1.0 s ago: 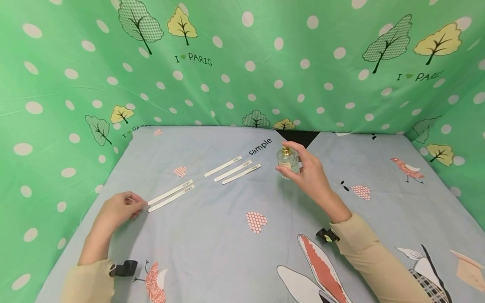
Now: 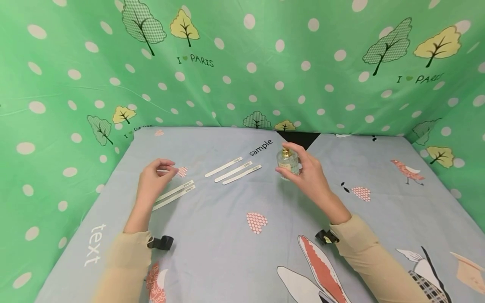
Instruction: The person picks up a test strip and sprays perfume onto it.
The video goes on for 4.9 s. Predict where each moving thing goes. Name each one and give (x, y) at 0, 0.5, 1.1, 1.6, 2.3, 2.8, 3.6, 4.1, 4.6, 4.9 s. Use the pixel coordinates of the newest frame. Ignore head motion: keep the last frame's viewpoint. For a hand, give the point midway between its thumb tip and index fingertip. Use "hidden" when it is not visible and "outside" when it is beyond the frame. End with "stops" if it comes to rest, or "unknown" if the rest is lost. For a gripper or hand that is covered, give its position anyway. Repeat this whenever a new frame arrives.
white paper test strip: (224, 167) (224, 167) (224, 167) (224, 167) (223, 167) (223, 168) (226, 158) (237, 159) (242, 160) (243, 161)
left hand: (170, 167) (189, 165) (204, 168) (206, 172) (207, 174) (207, 174) (207, 165) (217, 165) (223, 167) (223, 167)
right hand: (278, 157) (277, 157) (276, 158) (275, 158) (268, 161) (269, 161) (274, 159) stops

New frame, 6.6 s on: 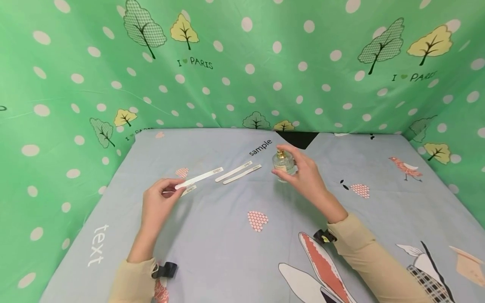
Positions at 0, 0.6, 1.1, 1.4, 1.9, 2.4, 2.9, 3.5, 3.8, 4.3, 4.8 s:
white paper test strip: (199, 178) (192, 185) (186, 190) (183, 193) (177, 197) (176, 198) (180, 197) stops
left hand: (179, 185) (173, 194) (168, 199) (164, 200) (158, 207) (151, 212) (149, 203) (162, 187) (171, 181) (185, 174) (197, 171)

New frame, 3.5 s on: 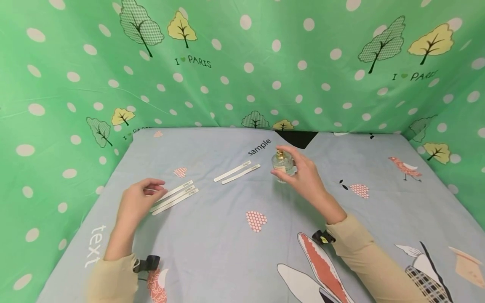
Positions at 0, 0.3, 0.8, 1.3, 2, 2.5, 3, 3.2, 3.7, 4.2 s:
left hand: (160, 188) (168, 181) (183, 174) (196, 171) (208, 170) (214, 173) (216, 176) (216, 178) (216, 179) (211, 177)

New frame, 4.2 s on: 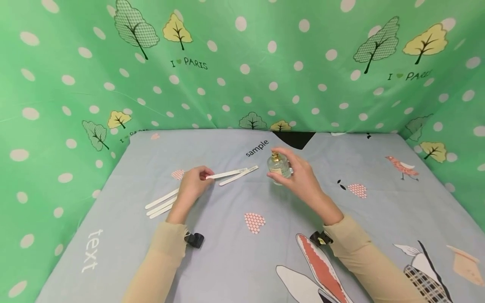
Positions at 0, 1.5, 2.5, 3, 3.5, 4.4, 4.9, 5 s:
white paper test strip: (227, 173) (240, 165) (243, 170) (230, 173) (211, 182) (185, 206) (177, 215) (176, 217)
left hand: (209, 179) (219, 171) (222, 173) (208, 177) (189, 187) (164, 208) (156, 219) (155, 222)

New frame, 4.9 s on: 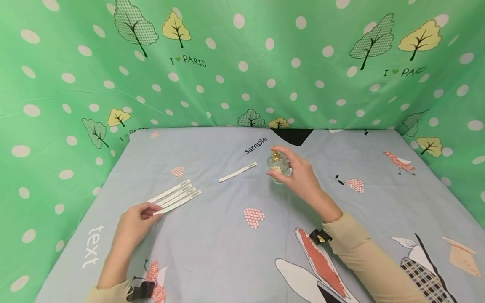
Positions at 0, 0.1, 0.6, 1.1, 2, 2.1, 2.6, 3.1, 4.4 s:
white paper test strip: (238, 173) (238, 173) (238, 173) (238, 173) (238, 173) (238, 173) (238, 173) (238, 171) (248, 162)
left hand: (156, 215) (155, 217) (146, 215) (160, 192) (207, 160) (210, 160) (219, 172) (220, 179) (229, 176)

